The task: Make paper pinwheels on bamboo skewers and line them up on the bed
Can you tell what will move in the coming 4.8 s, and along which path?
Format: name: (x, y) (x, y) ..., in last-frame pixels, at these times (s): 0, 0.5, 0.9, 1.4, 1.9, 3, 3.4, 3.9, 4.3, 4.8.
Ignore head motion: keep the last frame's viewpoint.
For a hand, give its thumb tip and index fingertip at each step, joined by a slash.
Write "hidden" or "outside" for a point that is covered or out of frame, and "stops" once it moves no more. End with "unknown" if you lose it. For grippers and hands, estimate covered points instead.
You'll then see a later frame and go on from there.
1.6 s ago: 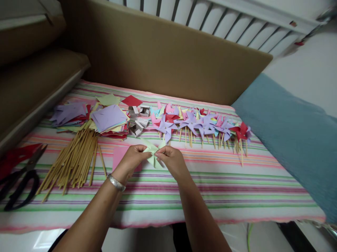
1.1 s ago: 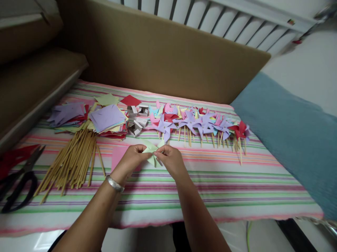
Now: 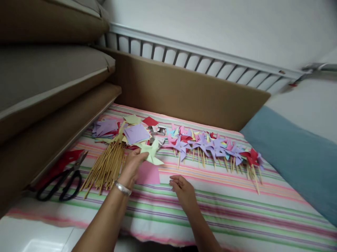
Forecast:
light green paper pinwheel: (151, 152) (122, 143) (115, 142) (118, 142) (123, 143) (123, 144) (125, 145) (130, 145) stops
small white thumbtack box: (156, 141) (156, 141) hidden hidden hidden (154, 144) (158, 148) (159, 150) (158, 154) (157, 153)
left hand: (150, 153)/(150, 150) (121, 143)/(120, 139) (116, 143)/(115, 139) (117, 143)/(117, 139) (122, 144)/(123, 139) (123, 144)/(122, 140) (125, 145)/(125, 140) (130, 146)/(129, 142) stops
right hand: (170, 180)/(169, 179) (161, 150)/(158, 150) (151, 147)/(153, 144) (150, 147)/(152, 144) (146, 145)/(149, 142) (154, 147)/(156, 145) (165, 154)/(162, 150) (163, 155)/(165, 147) (161, 157)/(160, 149) (161, 150)/(159, 148)

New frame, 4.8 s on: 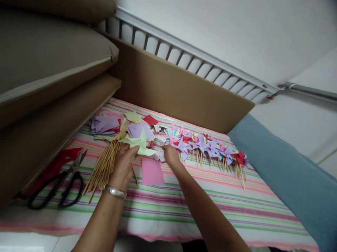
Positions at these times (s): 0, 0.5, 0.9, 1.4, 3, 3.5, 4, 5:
small white thumbtack box: (160, 153) (161, 152) (159, 148) (160, 147) (161, 145) (161, 142) stops
right hand: (164, 150)/(162, 148) (160, 147)/(163, 146) (153, 155)/(158, 152) (161, 149)/(165, 143) (166, 145)/(167, 141) unknown

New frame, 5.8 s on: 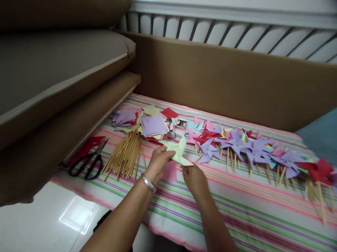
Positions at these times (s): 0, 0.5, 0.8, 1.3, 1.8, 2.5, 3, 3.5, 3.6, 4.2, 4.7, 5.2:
light green paper pinwheel: (177, 151) (176, 145) (177, 145) (173, 144) (170, 145) (185, 155) (189, 155) (191, 157) (192, 157) (193, 158) (194, 158) (194, 160)
metal thumbtack: (182, 167) (180, 167) (179, 167) (176, 166) (185, 166) (201, 165) (192, 162) (191, 160) (191, 160) (193, 160) (193, 161) hidden
left hand: (178, 152)/(176, 152) (177, 145)/(174, 142) (178, 146)/(175, 144) (173, 145)/(170, 142) (171, 145)/(168, 142) (187, 155)/(183, 155) (189, 157)/(187, 157) (191, 160)/(189, 161) (192, 160)/(189, 162) (193, 160)/(190, 162) (195, 161)/(193, 162) (196, 162)/(191, 162)
right hand: (185, 169)/(181, 169) (191, 171)/(184, 169) (183, 169)/(178, 165) (179, 167)/(176, 165) (192, 172)/(188, 174) (205, 166)/(201, 164) (194, 163)/(191, 163) (194, 162)/(191, 161) (194, 162)/(192, 161) (196, 162)/(193, 163) (195, 162)/(195, 164) (195, 163)/(196, 165)

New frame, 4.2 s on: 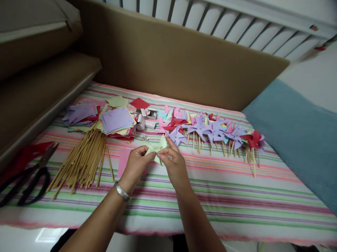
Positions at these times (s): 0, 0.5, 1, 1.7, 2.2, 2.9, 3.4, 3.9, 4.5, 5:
light green paper pinwheel: (157, 150) (158, 151) (158, 152) (161, 153) (159, 152) (158, 153) (158, 152) (160, 155) (171, 156) (180, 158)
bamboo skewer: (110, 163) (110, 163) (110, 163) (110, 163) (110, 163) (110, 163) (110, 163) (110, 163) (110, 163) (127, 163)
left hand: (157, 153)/(154, 155) (158, 154)/(157, 155) (159, 154)/(155, 155) (160, 155)/(154, 157) (160, 155)/(154, 157) (159, 155)/(154, 156) (158, 153)/(156, 153) (161, 156)/(158, 154) (107, 154)/(107, 156) (113, 152)/(111, 154)
right hand: (160, 154)/(158, 155) (159, 154)/(160, 155) (159, 155)/(161, 156) (160, 154)/(163, 157) (159, 154)/(162, 156) (160, 154)/(162, 154) (157, 154)/(158, 147) (158, 156)/(159, 153) (170, 155)/(171, 148) (180, 161)/(179, 153)

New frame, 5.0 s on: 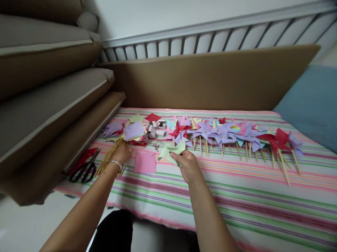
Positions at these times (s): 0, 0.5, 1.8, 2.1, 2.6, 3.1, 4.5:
light green paper pinwheel: (172, 151) (160, 159) (156, 153) stops
bamboo skewer: (140, 160) (155, 156) (160, 151) stops
left hand: (131, 153)/(130, 154) (157, 151)/(158, 148) stops
right hand: (171, 152)/(171, 148) (165, 157)/(163, 157) (161, 150)/(157, 150) stops

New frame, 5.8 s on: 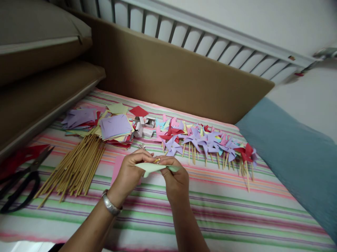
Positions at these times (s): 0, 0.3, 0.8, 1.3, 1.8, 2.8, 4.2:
light green paper pinwheel: (156, 167) (156, 168) (156, 166) (157, 163) (149, 151) (149, 138) (145, 138)
metal thumbtack: hidden hidden hidden hidden (149, 152) (148, 138) (145, 138)
bamboo skewer: (156, 161) (156, 161) (156, 161) hidden hidden (150, 160) (148, 162)
left hand: (155, 164)/(158, 162) (155, 165)/(157, 162) (153, 163)/(157, 163) (154, 161)/(158, 163) (151, 157)/(150, 152) (147, 152)/(144, 159) (154, 159)/(149, 165)
right hand: (161, 165)/(159, 165) (160, 165)/(159, 165) (159, 164)/(159, 164) (159, 163)/(162, 162) (161, 158)/(162, 151) (149, 166)/(149, 168) (148, 166)/(148, 168)

